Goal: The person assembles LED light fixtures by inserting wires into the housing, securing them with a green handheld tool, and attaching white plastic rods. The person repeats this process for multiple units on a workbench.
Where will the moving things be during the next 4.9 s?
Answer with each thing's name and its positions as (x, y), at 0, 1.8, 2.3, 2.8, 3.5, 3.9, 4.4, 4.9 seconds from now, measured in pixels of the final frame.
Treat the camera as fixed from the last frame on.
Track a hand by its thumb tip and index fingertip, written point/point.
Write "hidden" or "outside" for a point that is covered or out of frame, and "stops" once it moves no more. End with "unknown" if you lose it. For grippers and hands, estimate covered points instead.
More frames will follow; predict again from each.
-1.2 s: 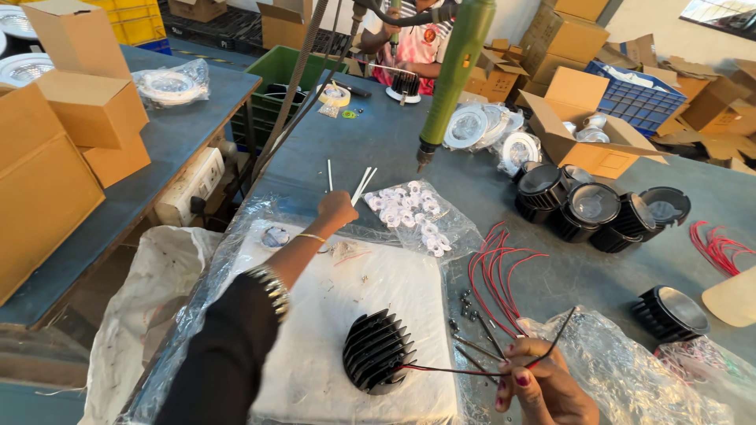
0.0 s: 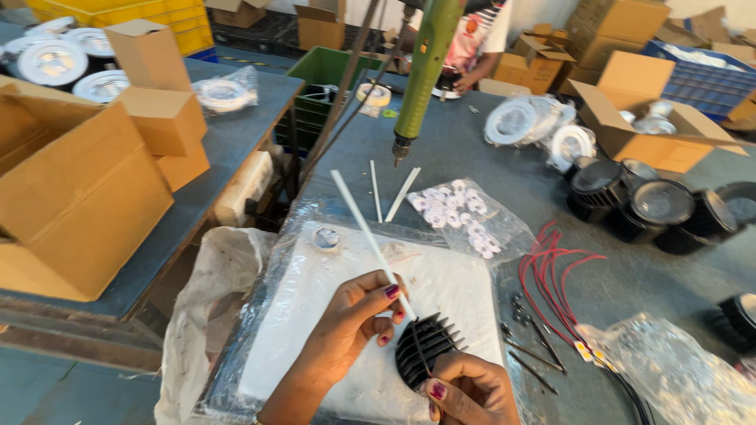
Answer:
white plastic sleeve rod: (372, 242) hidden hidden hidden (469, 200) (492, 249) (541, 316) (556, 373)

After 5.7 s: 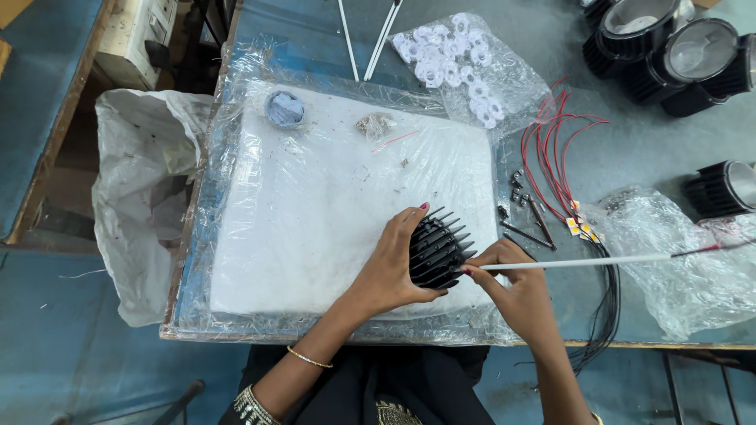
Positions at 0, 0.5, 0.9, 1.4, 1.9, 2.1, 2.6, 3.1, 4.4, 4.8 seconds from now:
black finned LED housing with wires: (436, 251) (467, 282) (444, 284) (429, 295) (387, 280) (375, 287) (399, 265) (422, 245) (447, 284) (425, 300)
white plastic sleeve rod: (573, 262) hidden hidden hidden (463, 215) (504, 238) (456, 328) (500, 287) hidden (528, 259)
left hand: (443, 297)/(424, 207) (432, 247)/(444, 247) (417, 253)/(415, 231) (399, 257)/(397, 231) (351, 248)/(385, 239) (366, 258)/(389, 245) (367, 242)/(390, 235) (400, 246)/(401, 216) (426, 262)/(434, 249) (407, 262)/(421, 258)
right hand: (467, 271)/(470, 268) (511, 325)/(497, 234) (468, 255)/(464, 220) (423, 280)/(439, 228) (446, 248)/(430, 217) (438, 243)/(426, 229) (420, 303)/(425, 247) (456, 267)/(439, 231) (465, 238)/(449, 231) (473, 245)/(458, 240)

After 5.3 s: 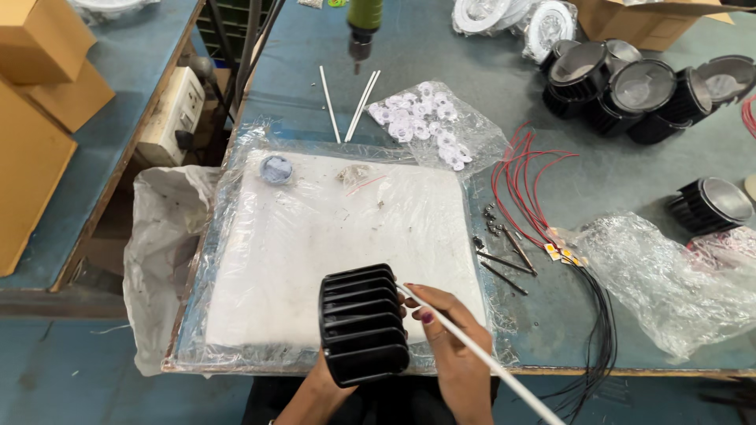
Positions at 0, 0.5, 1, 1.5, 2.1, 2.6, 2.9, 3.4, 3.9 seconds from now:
black finned LED housing with wires: (364, 325) (359, 314) (391, 272) (391, 296) (403, 291) (414, 284) (419, 286) (421, 292) (422, 296)
white plastic sleeve rod: (478, 352) (416, 350) (426, 319) (400, 344) (413, 339) (428, 324) (433, 330) (436, 344) (437, 351)
green electric screwdriver: (364, 21) (364, 21) (364, 21) (364, 21) (364, 21) outside (505, 25) (528, 165) (522, 178)
left hand: (371, 312)/(387, 287) (363, 322)/(378, 281) (360, 278)/(344, 240) (396, 340)/(403, 275) (409, 336)/(415, 277) (421, 328)/(426, 270) (428, 328)/(431, 270) (432, 336)/(435, 276) (432, 343)/(436, 282)
right hand: (423, 310)/(414, 289) (365, 372)/(403, 287) (392, 318)/(421, 262) (412, 355)/(401, 305) outside outside (471, 41)/(472, 44) (474, 190)/(478, 177) (480, 219)/(472, 194)

